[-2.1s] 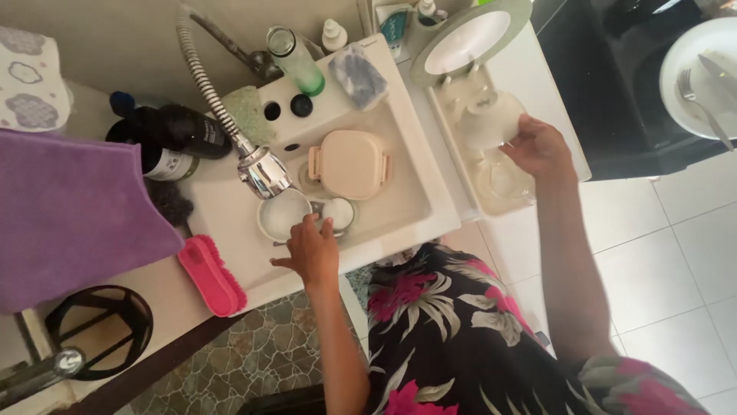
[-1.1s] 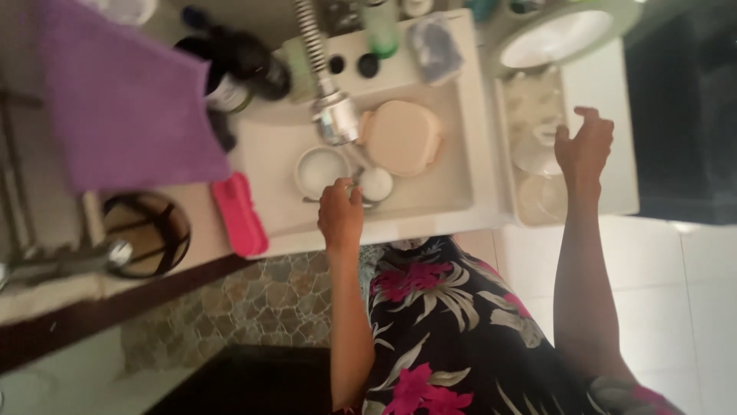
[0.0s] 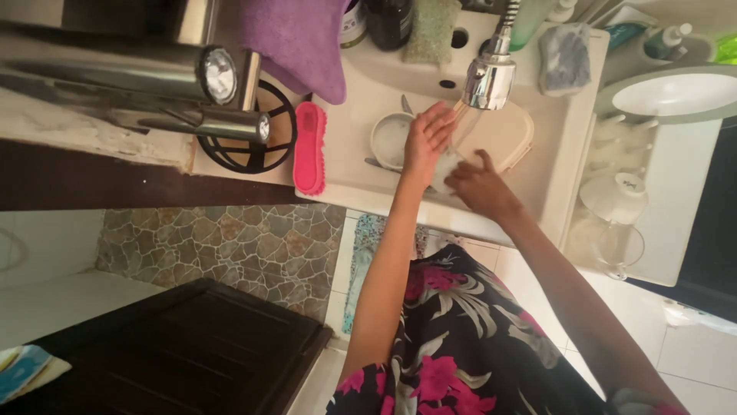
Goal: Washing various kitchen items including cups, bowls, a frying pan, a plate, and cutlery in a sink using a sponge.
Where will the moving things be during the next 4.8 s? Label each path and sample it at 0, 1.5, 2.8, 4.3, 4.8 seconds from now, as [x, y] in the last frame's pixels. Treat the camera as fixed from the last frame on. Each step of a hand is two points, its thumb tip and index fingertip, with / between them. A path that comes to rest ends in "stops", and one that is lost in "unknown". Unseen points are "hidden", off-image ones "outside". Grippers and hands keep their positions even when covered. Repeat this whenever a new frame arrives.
small clear drinking glass: [447, 172] [468, 140] [436, 140] [458, 141] [449, 143]
left hand: [417, 115]/[441, 104] [461, 130]/[457, 126] [418, 116]/[415, 114] [444, 135]/[445, 134] [435, 122]/[444, 130]
right hand: [458, 190]/[447, 182] [486, 124]/[448, 125] [435, 164]/[426, 150] [481, 121]/[452, 137] [447, 156]/[460, 123]

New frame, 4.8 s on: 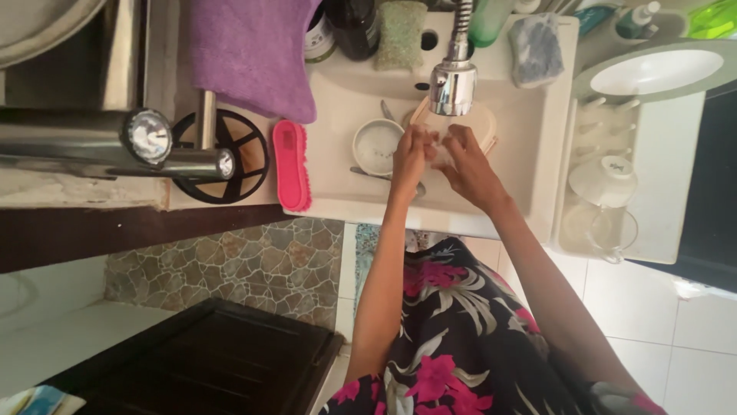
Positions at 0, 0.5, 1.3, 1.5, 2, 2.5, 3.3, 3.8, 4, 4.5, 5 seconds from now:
small clear drinking glass: [438, 150] [475, 152] [456, 146] [452, 145] [457, 146] [460, 143] [457, 137] [508, 136] [499, 143] [535, 162] [689, 172]
left hand: [421, 130]/[432, 136] [435, 151]/[428, 157] [443, 142]/[443, 151] [427, 124]/[442, 137] [435, 139]/[451, 135] [436, 141]/[445, 148] [453, 157]/[458, 155] [464, 154]/[466, 144] [445, 150]/[482, 155] [556, 171]/[511, 119] [544, 164]/[530, 128]
right hand: [436, 165]/[445, 131] [453, 173]/[463, 131] [446, 171]/[453, 126] [448, 169]/[454, 124] [452, 168]/[460, 126] [453, 167]/[461, 122] [483, 131]/[446, 154] [488, 134]/[509, 130] [475, 155]/[510, 129] [534, 185]/[569, 143] [668, 177]/[720, 165]

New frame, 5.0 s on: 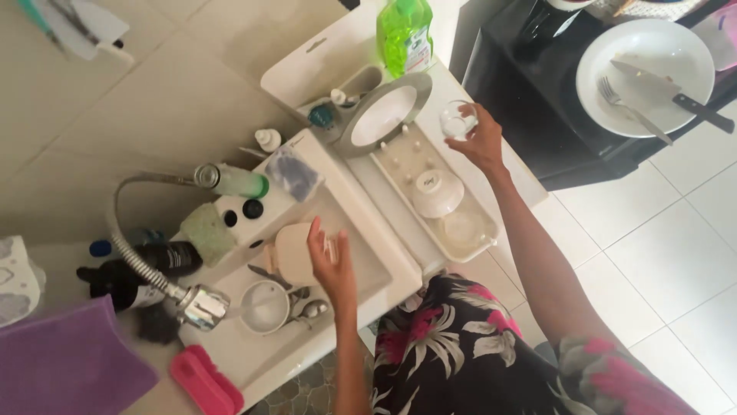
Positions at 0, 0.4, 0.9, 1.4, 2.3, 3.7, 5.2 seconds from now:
small clear drinking glass: [458, 120] [470, 128] [431, 121] stops
steel bowl with cream rim: [265, 307] [265, 307] [265, 307] [262, 311] [282, 275] [266, 286] [298, 295]
left hand: [345, 235]/[318, 219] [325, 258]/[305, 245] [314, 277]/[302, 267] [290, 331]/[279, 324] [291, 310]/[278, 303] [252, 290]/[259, 278] [269, 297]/[287, 294]
right hand: [444, 142]/[458, 109] [456, 146]/[475, 118] [436, 157]/[443, 125] [281, 309]/[273, 305] [310, 287]/[304, 289] [294, 298]/[285, 288] [301, 269]/[302, 274]

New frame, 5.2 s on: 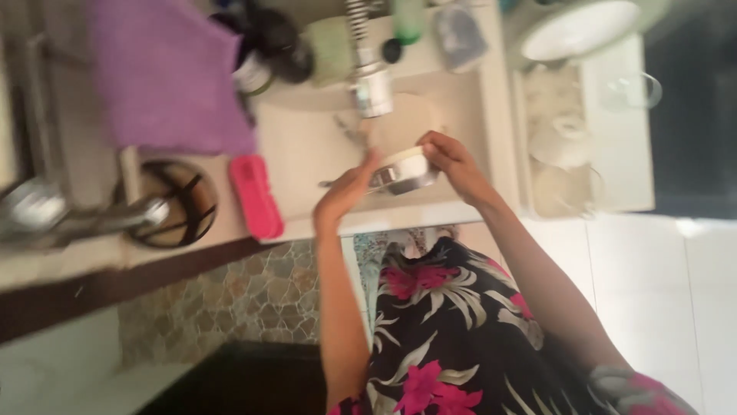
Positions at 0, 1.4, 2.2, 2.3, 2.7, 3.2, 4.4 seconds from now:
steel bowl with cream rim: [404, 169] [548, 139] [564, 150] stops
beige plastic lunch container: [405, 127] [405, 127] [409, 132] [402, 138] [387, 148] [400, 131] [383, 140]
left hand: [375, 153]/[373, 166] [538, 126]/[525, 111] [382, 184]/[375, 171] [373, 179]/[366, 167] [364, 155]/[368, 150] [373, 135]/[355, 123] [357, 151]/[351, 152]
right hand: [423, 148]/[417, 154] [557, 110]/[571, 110] [424, 116]/[446, 91] [412, 129]/[435, 106] [397, 147]/[401, 115] [425, 165]/[425, 158] [409, 125]/[402, 128]

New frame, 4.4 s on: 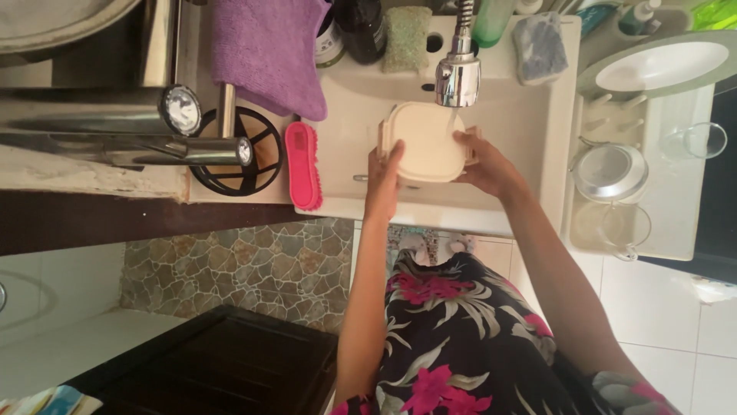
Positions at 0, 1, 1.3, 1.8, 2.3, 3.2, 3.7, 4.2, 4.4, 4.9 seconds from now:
beige plastic lunch container: [427, 142] [610, 168] [593, 175] [589, 181] [594, 172] [594, 172] [594, 172] hidden hidden hidden
green-rimmed white plate: [661, 65] [661, 65] [661, 65] [661, 65] [640, 106] outside outside outside outside outside
left hand: [403, 146]/[393, 146] [611, 166]/[576, 125] [609, 161]/[577, 133] [595, 155]/[569, 136] [562, 145]/[547, 120] outside outside outside outside outside
right hand: [459, 133]/[449, 134] [691, 157]/[690, 158] [647, 162]/[652, 164] [710, 107]/outside [697, 96]/[697, 88] outside outside outside outside outside

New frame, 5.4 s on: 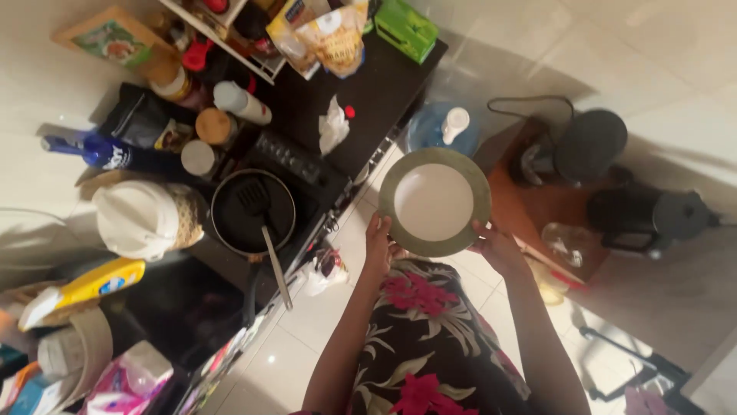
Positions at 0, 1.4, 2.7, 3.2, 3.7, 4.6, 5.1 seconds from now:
green-rimmed white plate: [434, 202] [603, 6] outside stops
crumpled white tissue: [333, 124] [535, 10] hidden hidden hidden hidden hidden
black stove canister compartment lid: [289, 158] [289, 158] [489, 36] [498, 44] [511, 48] [497, 79] [494, 82]
blue butane gas canister: hidden hidden hidden [476, 51] [492, 57] [509, 34] [519, 26]
small red canister cap: [349, 112] [349, 112] [349, 112] [349, 112] [349, 112] [504, 31] outside
left hand: [390, 220]/[389, 210] [512, 93]/[509, 83] [506, 135]/[494, 137] [522, 69]/[515, 73] [547, 104]/[545, 95] [549, 130]/[535, 107] [575, 126]/[530, 106]
right hand: [478, 225]/[476, 207] [626, 69]/[626, 62] [509, 94]/[509, 80] [524, 70]/[516, 65] [473, 61]/[480, 40] [506, 37]/[488, 51] [553, 35]/[552, 36]

